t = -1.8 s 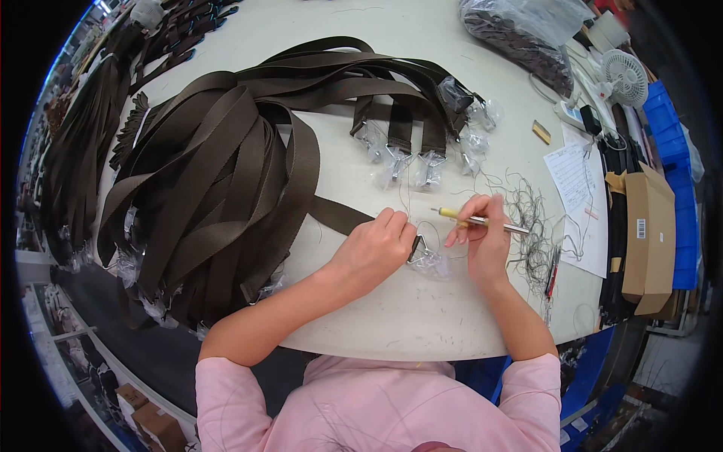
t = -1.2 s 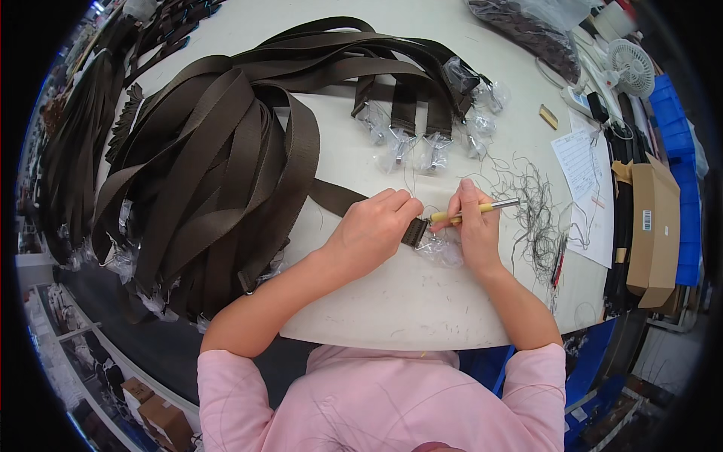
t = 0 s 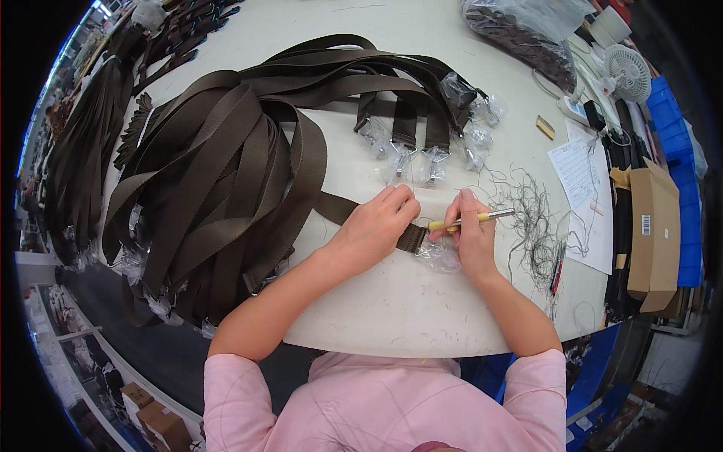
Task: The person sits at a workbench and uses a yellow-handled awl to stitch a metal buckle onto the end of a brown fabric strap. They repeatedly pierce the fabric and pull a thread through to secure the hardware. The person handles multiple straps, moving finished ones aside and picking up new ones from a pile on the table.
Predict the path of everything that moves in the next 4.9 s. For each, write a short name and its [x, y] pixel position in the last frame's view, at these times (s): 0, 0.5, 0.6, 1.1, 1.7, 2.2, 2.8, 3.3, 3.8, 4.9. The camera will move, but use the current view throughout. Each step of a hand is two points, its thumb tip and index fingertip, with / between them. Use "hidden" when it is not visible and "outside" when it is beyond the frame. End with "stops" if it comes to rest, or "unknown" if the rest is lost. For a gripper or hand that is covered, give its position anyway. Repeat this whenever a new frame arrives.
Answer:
yellow-handled awl: [471, 219] [469, 219] [468, 219] [468, 218] [470, 229] [469, 247] [469, 224] [466, 228] [463, 229] [490, 205]
left hand: [400, 221]/[409, 217] [398, 224]/[410, 219] [397, 224]/[410, 218] [397, 223]/[410, 214] [388, 225]/[397, 219] [395, 242]/[401, 216] [400, 242]/[402, 219] [402, 243]/[410, 230] [403, 239]/[403, 233] [416, 216]/[410, 213]
right hand: [467, 190]/[449, 223] [460, 192]/[444, 221] [459, 191]/[444, 221] [459, 191]/[443, 220] [446, 229]/[444, 225] [446, 246]/[447, 233] [461, 197]/[445, 234] [456, 201]/[441, 238] [451, 202]/[436, 238] [491, 176]/[472, 210]

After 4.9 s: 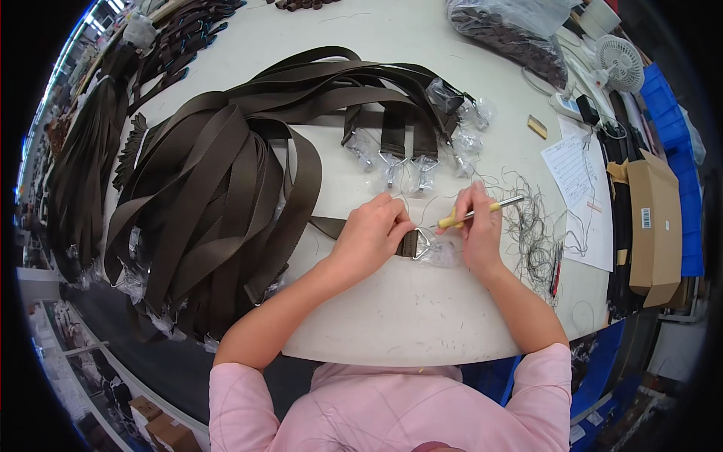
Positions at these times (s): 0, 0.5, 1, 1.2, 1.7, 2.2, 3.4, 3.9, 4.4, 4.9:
yellow-handled awl: [480, 211] [460, 217] [459, 217] [479, 210] [462, 237] [460, 235] [467, 211] [459, 212] stops
left hand: [407, 226]/[401, 223] [404, 219]/[397, 224] [405, 218]/[399, 224] [399, 222]/[397, 204] [395, 251]/[398, 225] [396, 250]/[398, 225] [397, 232]/[395, 227] stops
right hand: [479, 182]/[463, 217] [447, 193]/[435, 223] [449, 191]/[434, 222] [482, 184]/[460, 217] [453, 209]/[438, 245] [450, 208]/[437, 245] [463, 182]/[446, 219] [450, 186]/[435, 220] [448, 186]/[434, 219] [443, 187]/[429, 220]

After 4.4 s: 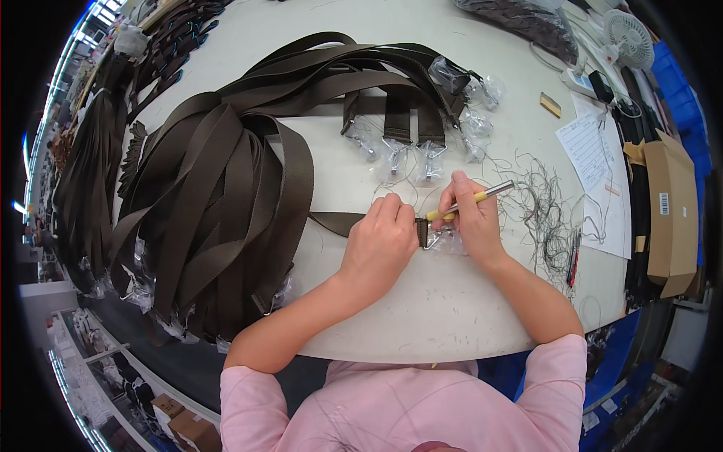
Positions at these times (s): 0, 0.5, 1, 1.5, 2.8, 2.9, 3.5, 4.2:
yellow-handled awl: [469, 201] [466, 201] [465, 201] [486, 191] [532, 178] [519, 173] [484, 172] [435, 231]
brown strap with metal buckle: [343, 224] [339, 223] [337, 224] [347, 221] [394, 62] [382, 63] hidden hidden
brown strap with metal buckle: hidden hidden hidden hidden hidden hidden [311, 245] [337, 232]
bunch of brown straps: [361, 70] [361, 70] [361, 70] [361, 70] [361, 70] [361, 70] [379, 119] [376, 103]
left hand: [408, 228]/[404, 225] [403, 225]/[400, 221] [402, 226]/[400, 220] [361, 241]/[371, 221] [402, 83]/[421, 70] [398, 88]/[413, 75] [324, 278]/[317, 231] [375, 226]/[370, 224]
right hand: [458, 173]/[444, 208] [452, 174]/[438, 209] [450, 175]/[438, 208] [481, 169]/[461, 164] [515, 158]/[517, 154] [509, 160]/[512, 155] [459, 179]/[473, 172] [415, 239]/[424, 230]

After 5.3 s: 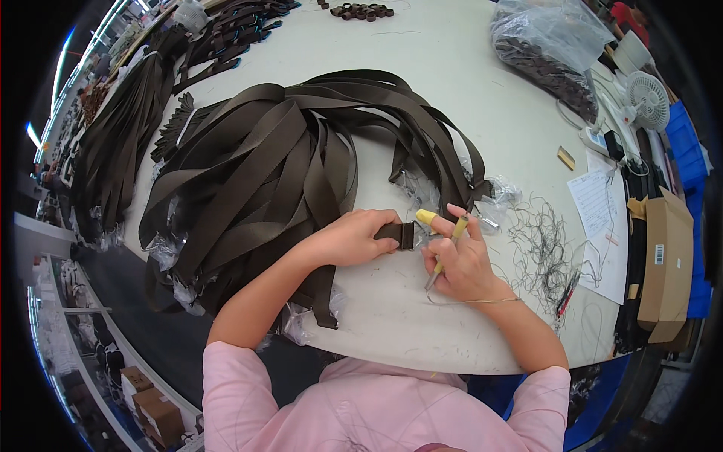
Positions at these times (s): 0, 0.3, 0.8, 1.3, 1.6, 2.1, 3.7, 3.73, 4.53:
yellow-handled awl: [447, 250] [477, 231] [481, 229] [494, 235] [536, 240] [453, 283] [461, 260] stops
brown strap with metal buckle: [361, 233] [361, 216] [378, 209] [383, 199] [368, 235] [359, 241] [360, 223] [359, 221] [377, 209]
left hand: [392, 244]/[394, 234] [391, 224]/[396, 214] [401, 212]/[400, 205] [409, 206]/[408, 202] [405, 274]/[406, 259] [396, 261]/[399, 230] [394, 253]/[407, 240] [392, 249]/[407, 235] [415, 245]/[413, 234]
right hand: [433, 248]/[439, 248] [458, 227]/[467, 228] [463, 223]/[475, 221] [471, 223]/[489, 226] [508, 225]/[524, 227] [431, 284]/[442, 281] [443, 257]/[455, 260] [444, 254]/[456, 258] [436, 255]/[452, 260]

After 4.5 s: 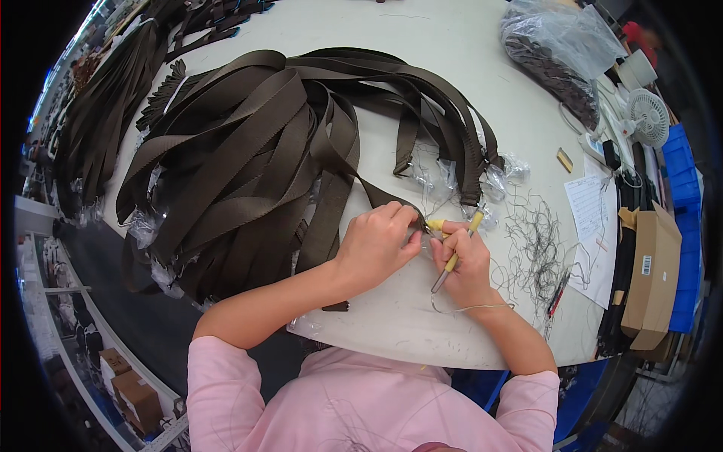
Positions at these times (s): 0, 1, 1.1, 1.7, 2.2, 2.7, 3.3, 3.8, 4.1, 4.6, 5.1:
yellow-handled awl: [458, 251] [462, 252] [459, 255] [464, 254] [448, 262] [448, 258] [462, 244] [482, 234] [474, 235] [471, 234] [523, 231]
left hand: [411, 233]/[410, 222] [417, 229]/[414, 223] [417, 229]/[413, 225] [412, 238]/[412, 235] [394, 250]/[395, 244] [394, 259]/[399, 256] [406, 222]/[436, 201] [414, 219]/[418, 214] [419, 218]/[421, 213] [420, 220]/[424, 213] [416, 218]/[415, 214]
right hand: [432, 245]/[449, 251] [435, 242]/[450, 253] [434, 243]/[449, 254] [440, 242]/[453, 254] [433, 254]/[440, 258] [436, 256]/[442, 257] [439, 241]/[454, 237] [477, 206]/[453, 237] [464, 206]/[449, 239] [463, 203]/[445, 238] [524, 203]/[490, 231]

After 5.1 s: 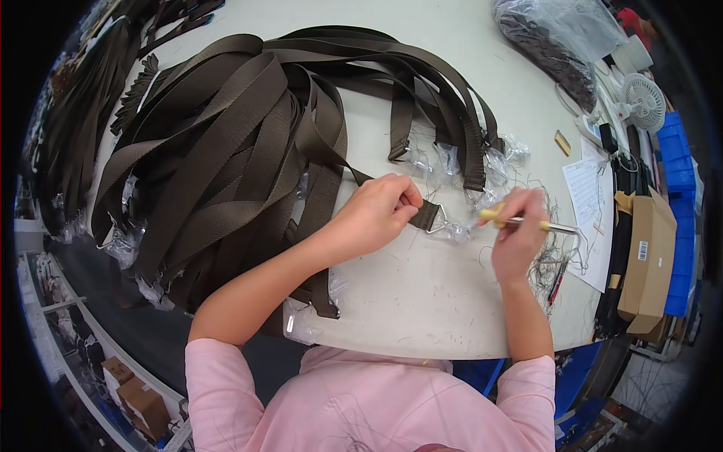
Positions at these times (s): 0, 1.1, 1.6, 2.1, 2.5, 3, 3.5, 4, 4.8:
yellow-handled awl: [528, 223] [469, 232] [533, 219] [490, 217] [485, 219] [484, 218] [482, 217] [483, 246] [530, 231]
brown strap with metal buckle: [361, 177] [370, 168] [369, 168] [369, 174] [370, 174] [369, 174] [367, 173] [359, 194] [355, 187]
left hand: [413, 208]/[412, 203] [422, 212]/[413, 210] [420, 212]/[413, 211] [421, 207]/[414, 203] [423, 200]/[417, 196] [423, 198]/[415, 196] [418, 194]/[413, 195] [415, 238]/[420, 204] [430, 207]/[418, 205]
right hand: [529, 193]/[492, 222] [457, 204]/[443, 229] [540, 188]/[516, 210] [483, 188]/[465, 217] [472, 190]/[459, 217] [471, 190]/[458, 216] [470, 189]/[456, 215] [458, 240]/[463, 232] [533, 221]/[503, 213]

